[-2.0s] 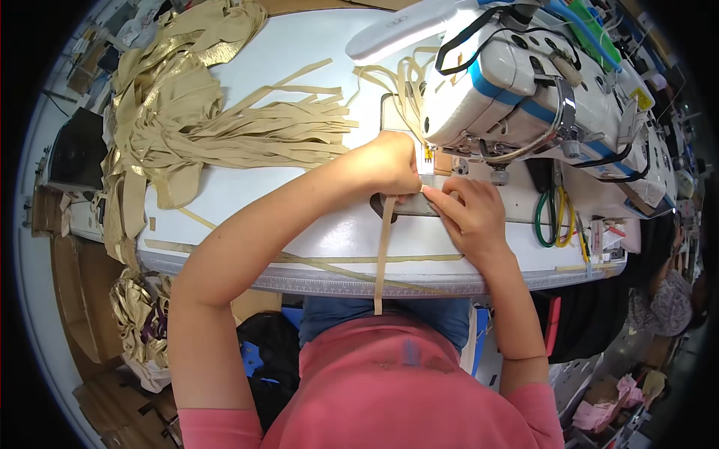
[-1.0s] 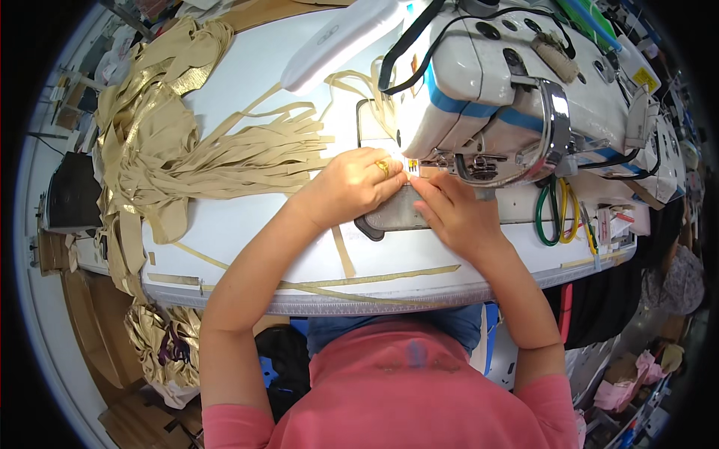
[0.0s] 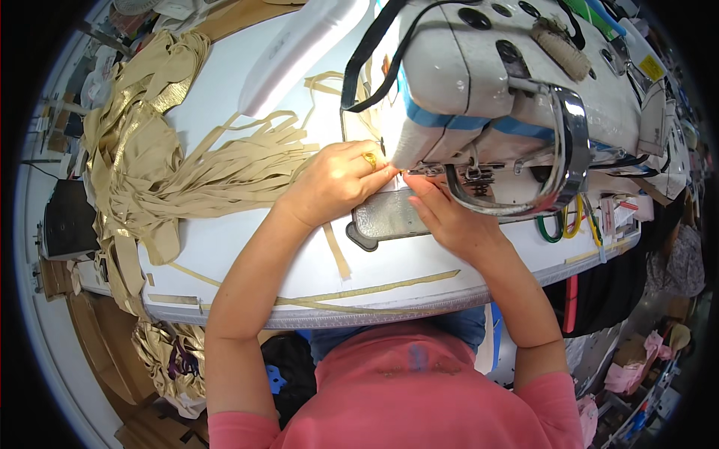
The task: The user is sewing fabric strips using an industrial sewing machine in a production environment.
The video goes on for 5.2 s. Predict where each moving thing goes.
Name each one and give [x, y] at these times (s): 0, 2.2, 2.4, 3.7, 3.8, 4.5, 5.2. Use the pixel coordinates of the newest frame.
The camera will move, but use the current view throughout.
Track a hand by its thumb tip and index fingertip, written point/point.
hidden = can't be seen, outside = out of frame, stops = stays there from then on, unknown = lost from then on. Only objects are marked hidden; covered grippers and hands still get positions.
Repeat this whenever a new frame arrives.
beige fabric strip: [213, 135] [213, 135] [213, 135] [198, 163] [197, 164] [191, 154] [299, 236]
left hand: [382, 180]/[394, 169] [384, 167]/[390, 160] [384, 165]/[391, 159] [188, 175]/[184, 173] [187, 178]/[184, 178] [180, 164]/[182, 158] [300, 226]/[309, 219]
right hand: [419, 200]/[412, 179] [453, 176]/[464, 171] [462, 175]/[469, 175] [456, 163]/[453, 159] [455, 163]/[452, 161] [454, 170]/[451, 167] [321, 242]/[314, 182]

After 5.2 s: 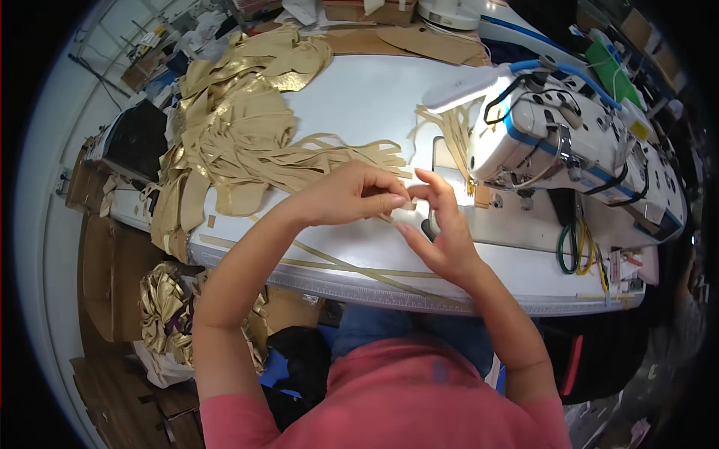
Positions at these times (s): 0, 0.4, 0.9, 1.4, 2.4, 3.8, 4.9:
beige fabric strip: [388, 218] [419, 226] [425, 224] [424, 244] [427, 244] [436, 245] [441, 207]
left hand: [400, 204]/[404, 204] [393, 217]/[401, 210] [395, 219]/[396, 227] [405, 238]/[406, 237] [412, 247]/[409, 241] [429, 249]/[432, 244] [410, 196]/[406, 198]
right hand: [410, 222]/[426, 173] [445, 230]/[441, 231] [459, 223]/[455, 234] [448, 239]/[445, 223] [439, 235]/[429, 239] [441, 241]/[442, 240] [475, 240]/[467, 224]

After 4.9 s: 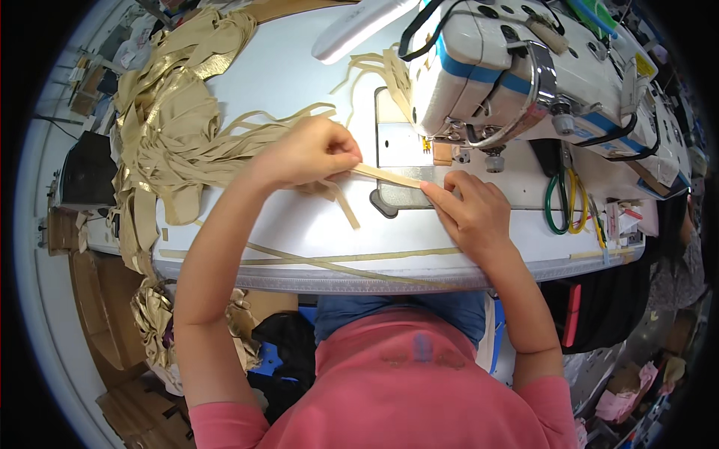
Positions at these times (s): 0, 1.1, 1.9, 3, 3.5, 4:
beige fabric strip: [384, 175] [332, 160] [325, 160] [417, 185] [420, 155] [419, 154]
left hand: [354, 163]/[350, 166] [256, 125]/[263, 119] [244, 131]/[252, 121] [404, 201]/[414, 188] [407, 165]/[415, 156] [403, 162]/[408, 155]
right hand: [440, 202]/[427, 186] [441, 200]/[431, 186] [441, 200]/[431, 186] [440, 205]/[427, 186] [443, 182]/[430, 162] [441, 180]/[431, 158]

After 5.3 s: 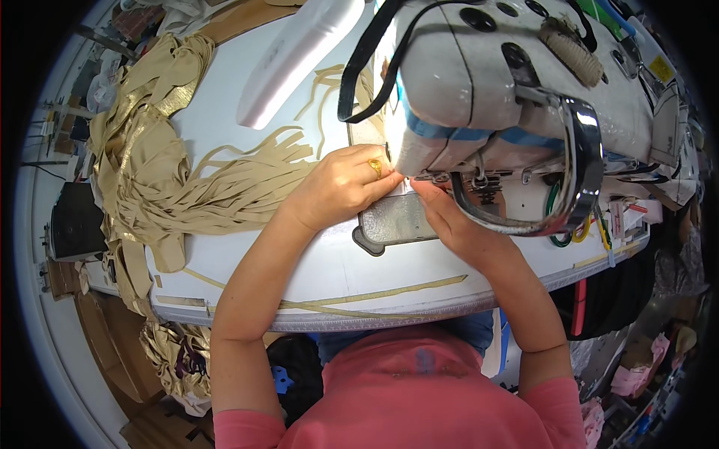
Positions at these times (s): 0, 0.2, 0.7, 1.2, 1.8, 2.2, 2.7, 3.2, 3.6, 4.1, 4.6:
beige fabric strip: [404, 177] [405, 177] [405, 178] [401, 174] [405, 173] [407, 171] [405, 172] [390, 160] hidden hidden hidden
beige fabric strip: hidden hidden hidden hidden hidden hidden hidden hidden hidden [221, 150] [198, 197]
left hand: [386, 188]/[396, 176] [386, 185]/[396, 172] [383, 188]/[395, 174] [386, 180]/[391, 173] [389, 180]/[396, 173] [394, 177]/[397, 173] [393, 180]/[398, 173] [382, 169]/[384, 163] [329, 79]/[334, 51] [214, 147]/[215, 136] [193, 198]/[192, 188]
right hand: [430, 201]/[416, 181] [431, 202]/[416, 180] [433, 200]/[419, 180] [464, 186]/[464, 186] [469, 178]/[471, 178] [472, 185]/[481, 183] [476, 178]/[473, 178] [469, 180]/[472, 178] [472, 166]/[479, 158] [460, 168]/[459, 163] [461, 172]/[456, 170]

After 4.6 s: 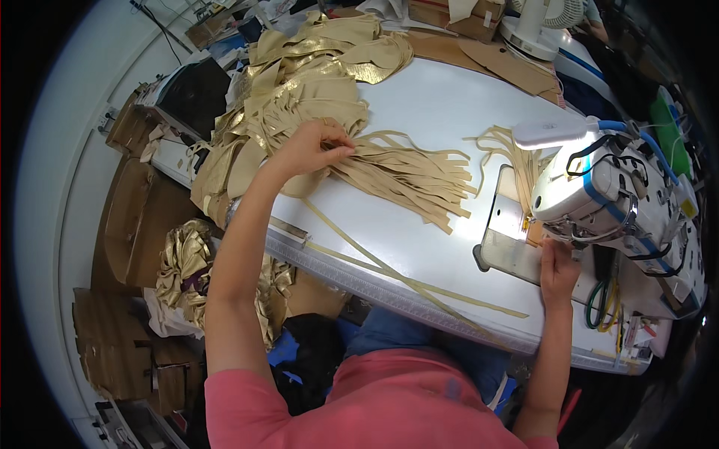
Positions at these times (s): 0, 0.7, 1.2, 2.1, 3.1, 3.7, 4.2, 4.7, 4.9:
beige fabric strip: [351, 155] [346, 168] [409, 208] [465, 249] [467, 247] [487, 275] [491, 285] [499, 276] [498, 273]
left hand: [347, 152]/[349, 146] [337, 172]/[338, 166] [399, 212]/[398, 209] [437, 235]/[434, 248] [427, 238]/[425, 237] [480, 271]/[483, 267] [488, 281]/[490, 274] stops
right hand: [548, 244]/[545, 241] [478, 258]/[477, 256] [438, 247]/[445, 218] [498, 248]/[493, 258] [510, 255]/[507, 263] [490, 279]/[493, 269] [492, 289]/[501, 279] [507, 277]/[514, 272] [506, 277]/[514, 274]

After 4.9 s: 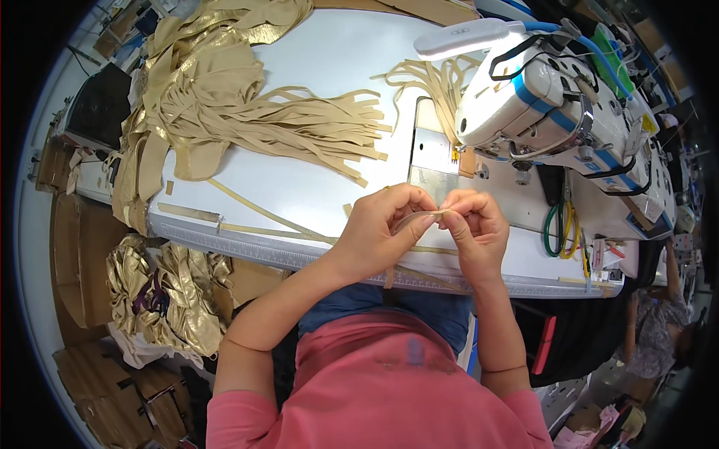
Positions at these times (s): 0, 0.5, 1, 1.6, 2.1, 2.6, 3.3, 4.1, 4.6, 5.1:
beige fabric strip: [434, 213] [439, 200] [437, 188] [438, 188] [449, 163] [448, 162] [450, 158] [450, 159] [448, 152] [448, 149]
left hand: [429, 222]/[429, 213] [436, 195]/[431, 191] [431, 181]/[421, 179] [425, 196]/[439, 186] [438, 165]/[442, 159] [440, 164]/[440, 159] [440, 162]/[445, 158] [442, 163]/[444, 159] [437, 158]/[441, 153] [435, 153]/[440, 150]
right hand: [444, 216]/[453, 211] [458, 204]/[462, 199] [463, 211]/[450, 192] [457, 213]/[449, 194] [460, 190]/[455, 170] [462, 188]/[457, 167] [492, 186]/[498, 183] [492, 187]/[497, 184] [493, 185]/[495, 180] [488, 178]/[492, 177]

